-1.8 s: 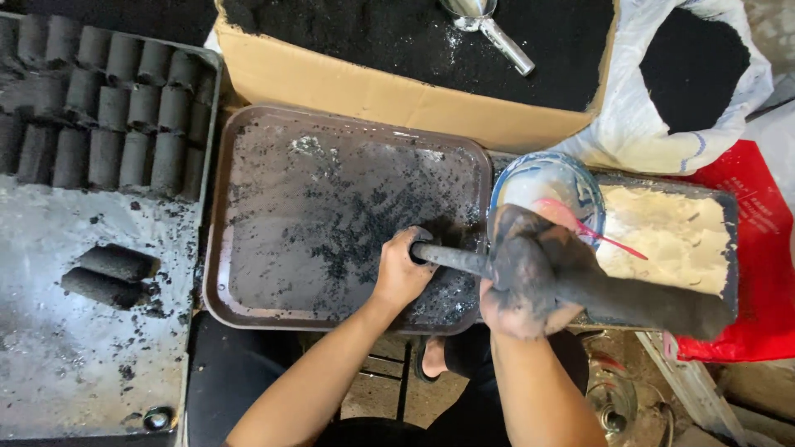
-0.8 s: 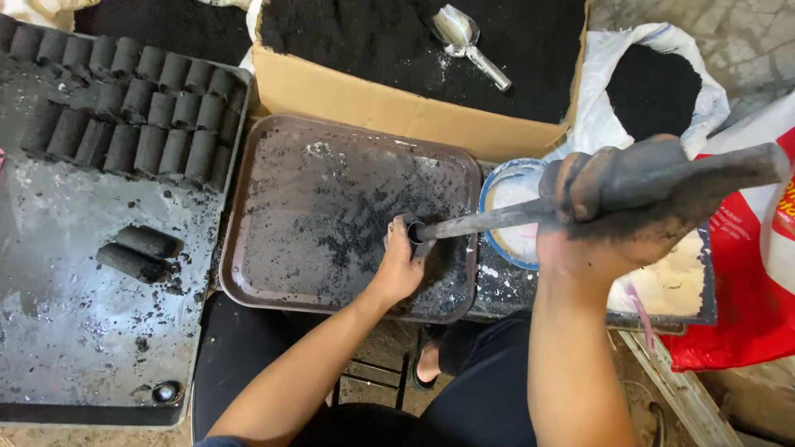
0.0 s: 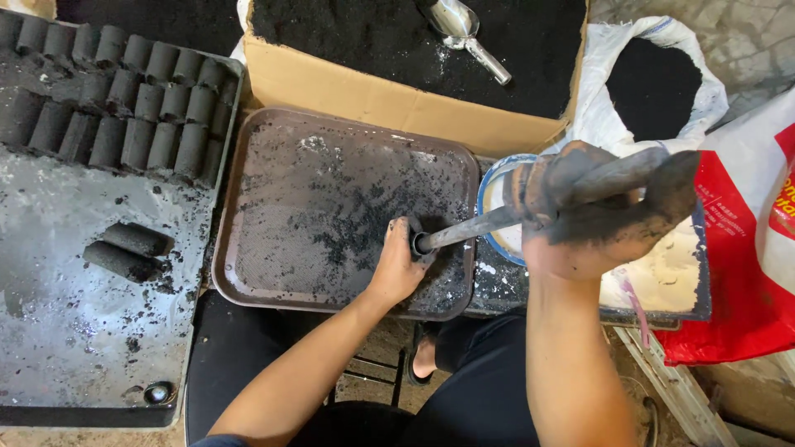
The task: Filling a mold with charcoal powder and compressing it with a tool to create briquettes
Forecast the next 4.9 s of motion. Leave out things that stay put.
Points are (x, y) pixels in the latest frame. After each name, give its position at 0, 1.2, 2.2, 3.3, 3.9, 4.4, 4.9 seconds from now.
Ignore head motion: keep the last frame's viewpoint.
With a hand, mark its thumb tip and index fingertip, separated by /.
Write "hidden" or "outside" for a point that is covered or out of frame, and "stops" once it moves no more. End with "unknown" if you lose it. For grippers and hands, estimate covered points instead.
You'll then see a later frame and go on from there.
long metal tamping rod: (547, 202) (541, 214) (533, 184) (545, 203) (558, 243) (597, 259) (553, 241)
right hand: (659, 220)/(628, 203) (625, 249)/(679, 220) (666, 198)/(631, 150) (624, 140)/(637, 131) (557, 228)/(527, 254) (602, 245)/(581, 269) (559, 223)/(547, 245)

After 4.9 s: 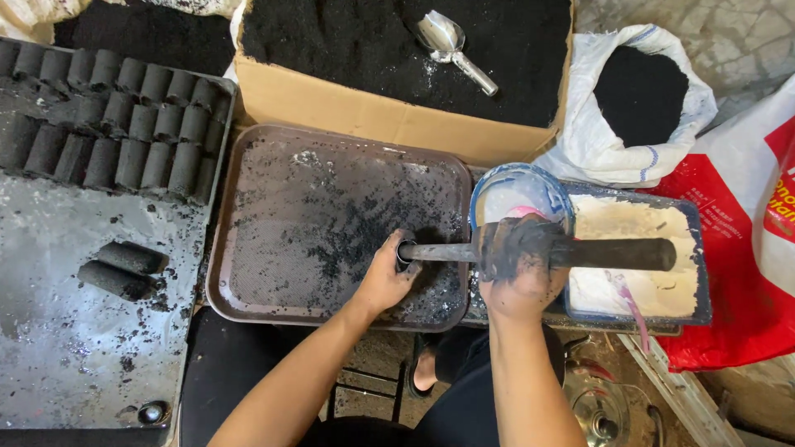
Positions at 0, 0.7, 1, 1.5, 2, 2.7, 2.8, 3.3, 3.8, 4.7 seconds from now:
long metal tamping rod: (534, 252) (529, 221) (529, 232) (616, 269) (586, 282) (534, 262) (533, 249) (530, 224) (526, 222) (623, 314)
left hand: (420, 265)/(417, 244) (420, 263)/(417, 242) (418, 261)/(416, 243) (427, 264)/(415, 238) (443, 275)/(423, 243) (435, 265)/(428, 257) (432, 263)/(427, 255) (432, 256)/(426, 252) (429, 256)/(428, 250) (427, 263)/(416, 246)
right hand: (540, 233)/(528, 256) (541, 208)/(521, 226) (549, 206)/(529, 225) (636, 274)/(597, 272) (624, 277)/(573, 292) (533, 227)/(490, 260) (564, 233)/(517, 249) (532, 204)/(503, 214) (503, 193)/(484, 202) (635, 284)/(620, 295)

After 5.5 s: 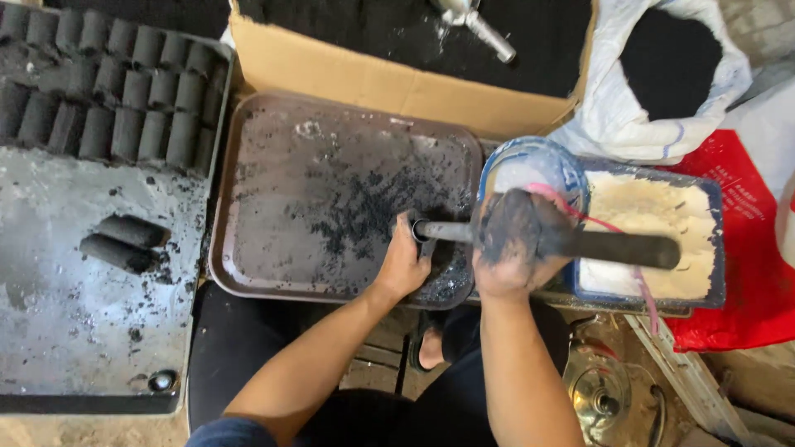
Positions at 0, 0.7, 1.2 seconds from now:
long metal tamping rod: (542, 241) (543, 208) (514, 213)
right hand: (513, 215)/(501, 221) (503, 207)/(498, 202) (488, 210)/(493, 200)

